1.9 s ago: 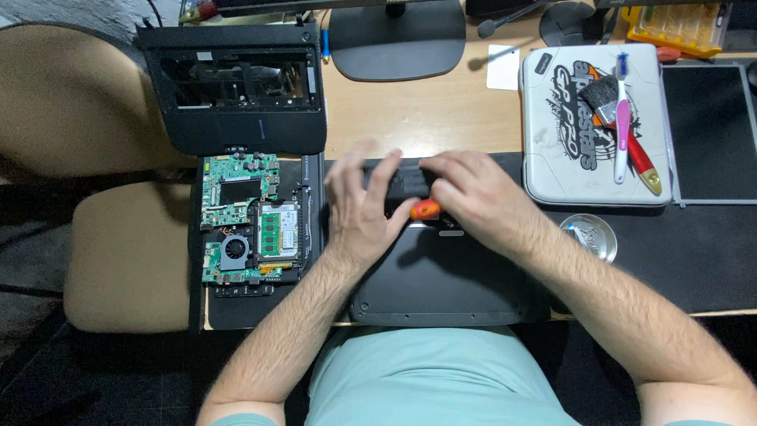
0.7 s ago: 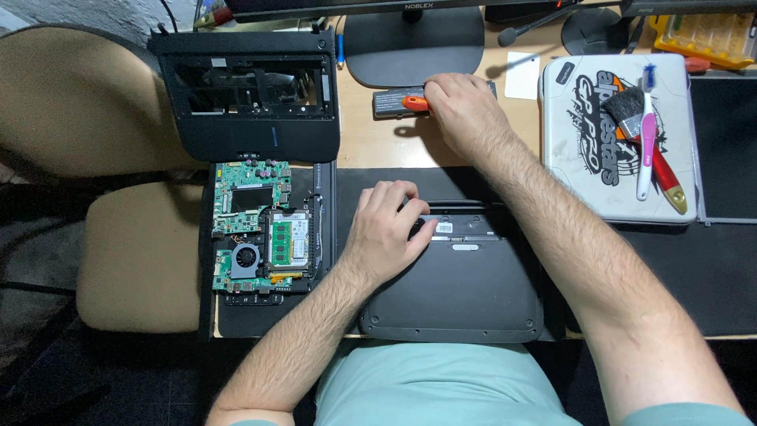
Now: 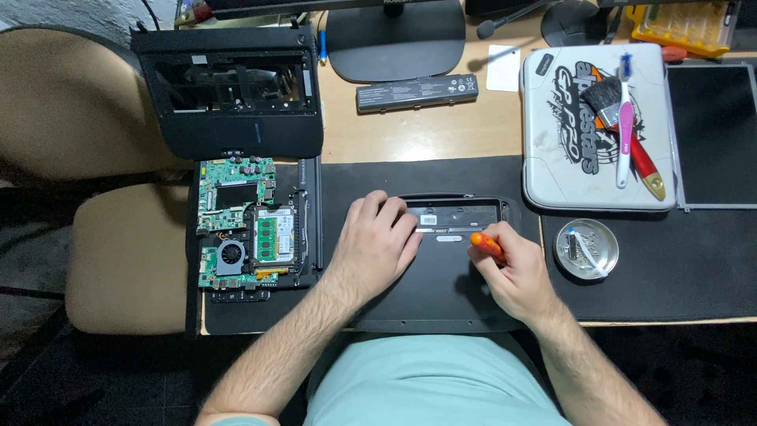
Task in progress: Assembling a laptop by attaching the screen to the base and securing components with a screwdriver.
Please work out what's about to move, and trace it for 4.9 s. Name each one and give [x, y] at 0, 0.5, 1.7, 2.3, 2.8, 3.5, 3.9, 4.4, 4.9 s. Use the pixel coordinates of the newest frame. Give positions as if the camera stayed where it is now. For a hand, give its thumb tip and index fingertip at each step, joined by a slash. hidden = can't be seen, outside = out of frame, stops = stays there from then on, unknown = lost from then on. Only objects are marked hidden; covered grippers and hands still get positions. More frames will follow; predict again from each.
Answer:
black laptop battery: [416, 93] [416, 93] [411, 62] [406, 43] [400, 31] [401, 23] [405, 31] stops
orange and red screwdriver: [488, 246] [541, 230] [400, 81] [386, 89] [392, 80] [389, 61] [471, 149] [568, 261] [518, 210]
left hand: [418, 232]/[410, 226] [408, 276]/[402, 230] [425, 240]/[412, 226] [422, 241]/[411, 225] [422, 242]/[411, 224] [423, 242]/[410, 226] [413, 229]/[409, 226] [401, 267]/[390, 231] [405, 260]/[382, 207]
right hand: [478, 250]/[475, 250] [521, 231]/[511, 244] [410, 78]/[409, 62] [371, 99]/[398, 85] [383, 80]/[411, 70] [401, 49]/[402, 47] [459, 161]/[474, 162] [561, 269]/[545, 275] [498, 213]/[499, 190]

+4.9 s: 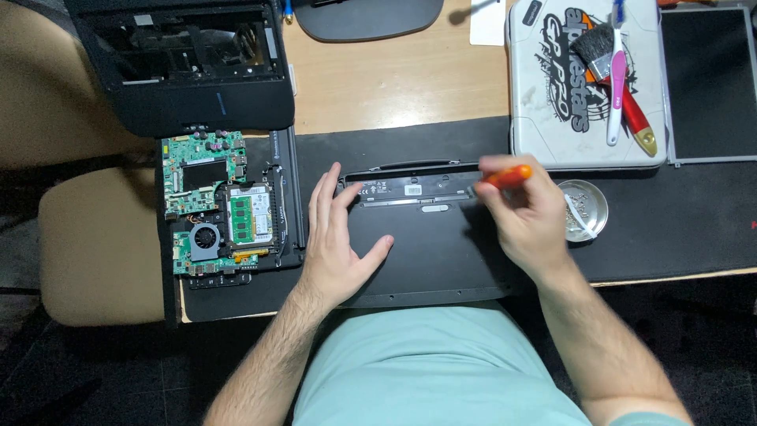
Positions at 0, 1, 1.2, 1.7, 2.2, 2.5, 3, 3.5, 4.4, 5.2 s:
orange and red screwdriver: [504, 178] [465, 167] [463, 166] [460, 171] [451, 169] [458, 166] [466, 166] [457, 167] [457, 158] [642, 195]
left hand: [389, 237]/[362, 182] [387, 232]/[372, 198] [387, 232]/[373, 198] [387, 231]/[373, 198] [387, 233]/[373, 199] stops
right hand: [483, 182]/[483, 157] [457, 173]/[464, 140] [456, 174]/[462, 141] [451, 180]/[455, 149] [460, 164]/[452, 133] [470, 148]/[439, 142] [452, 169]/[459, 147] [463, 152]/[448, 158] [458, 161]/[449, 137] [596, 194]/[609, 187]

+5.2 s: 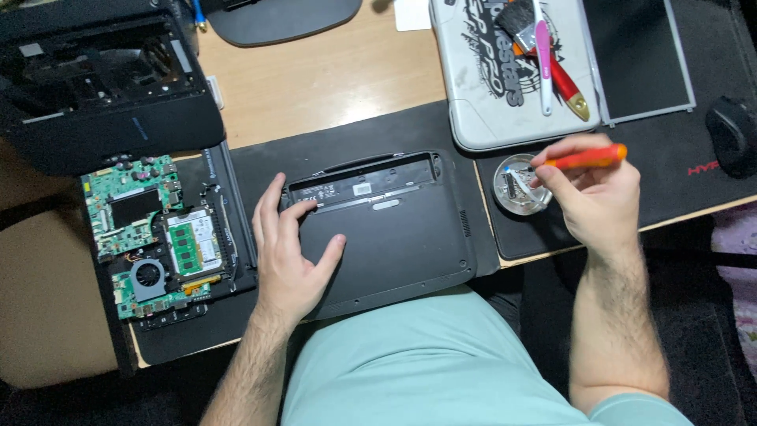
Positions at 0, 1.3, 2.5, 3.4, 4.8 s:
orange and red screwdriver: [580, 160] [302, 166] [278, 183] stops
left hand: [337, 237]/[314, 205] [320, 248]/[309, 230] stops
right hand: [538, 165]/[549, 156] [306, 182]/[281, 148] [272, 184]/[256, 166] [277, 163]/[254, 174] [278, 162]/[259, 163]

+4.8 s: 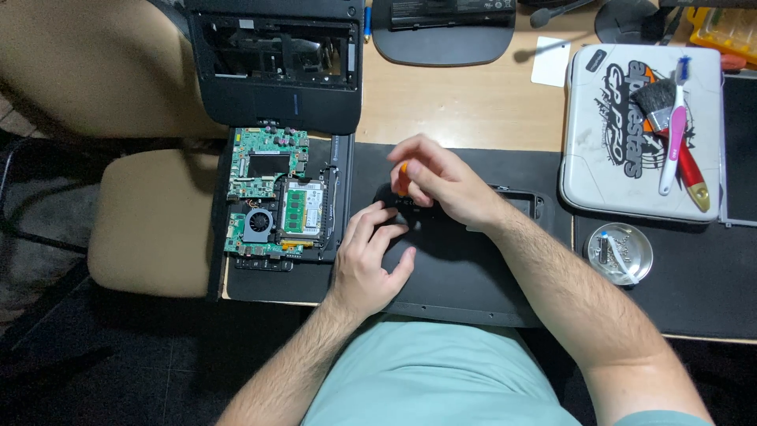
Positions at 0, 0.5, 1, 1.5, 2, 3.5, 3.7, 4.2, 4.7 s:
orange and red screwdriver: [403, 179] [408, 173] [511, 178] [724, 254] [675, 255] [486, 190] stops
left hand: [412, 247]/[406, 229] [412, 247]/[406, 229] [414, 248]/[406, 240] [417, 246]/[413, 245] [417, 243]/[406, 216] [426, 230]/[414, 213] stops
right hand: [409, 163]/[389, 160] [420, 150]/[393, 164] [560, 172]/[518, 160] [691, 244]/[700, 246] [659, 259]/[634, 249] [482, 195]/[483, 177] [480, 197]/[479, 176] [482, 195]/[483, 176] [480, 197]/[479, 158]

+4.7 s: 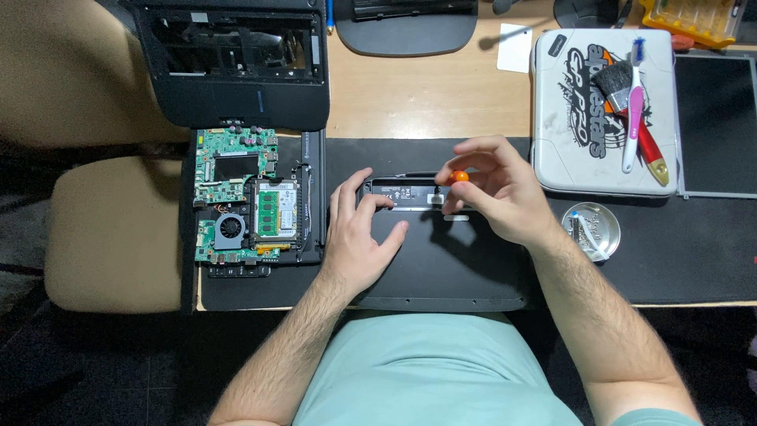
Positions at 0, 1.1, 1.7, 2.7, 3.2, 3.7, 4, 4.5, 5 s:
orange and red screwdriver: [458, 182] [464, 174] [463, 179] [464, 172] [472, 169] [595, 220] [652, 225] [666, 220] [571, 247]
right hand: [454, 187]/[451, 147] [481, 168]/[449, 157] [472, 174]/[461, 165] [464, 178]/[454, 153] [475, 169]/[454, 159] [588, 216]/[601, 203] [626, 220]/[629, 219] [644, 211]/[651, 215] [548, 233]/[534, 220]

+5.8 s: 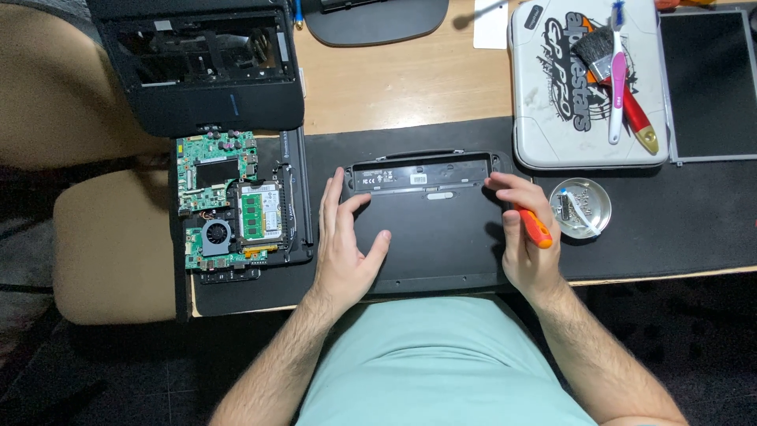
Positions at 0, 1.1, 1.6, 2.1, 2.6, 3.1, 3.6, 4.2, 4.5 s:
orange and red screwdriver: [531, 224] [557, 256] [547, 260] [543, 263] [546, 263] [547, 259] [544, 266] stops
left hand: [385, 233]/[370, 197] [398, 281]/[379, 234] [398, 282]/[380, 234] [395, 275]/[379, 234] [391, 270]/[379, 234] stops
right hand: [511, 209]/[501, 192] [538, 259]/[578, 231] [530, 258]/[561, 240] [527, 260]/[553, 247] [564, 268]/[535, 248] [579, 257]/[543, 248] [568, 268]/[549, 243] [574, 257]/[530, 251] [574, 259]/[534, 255]

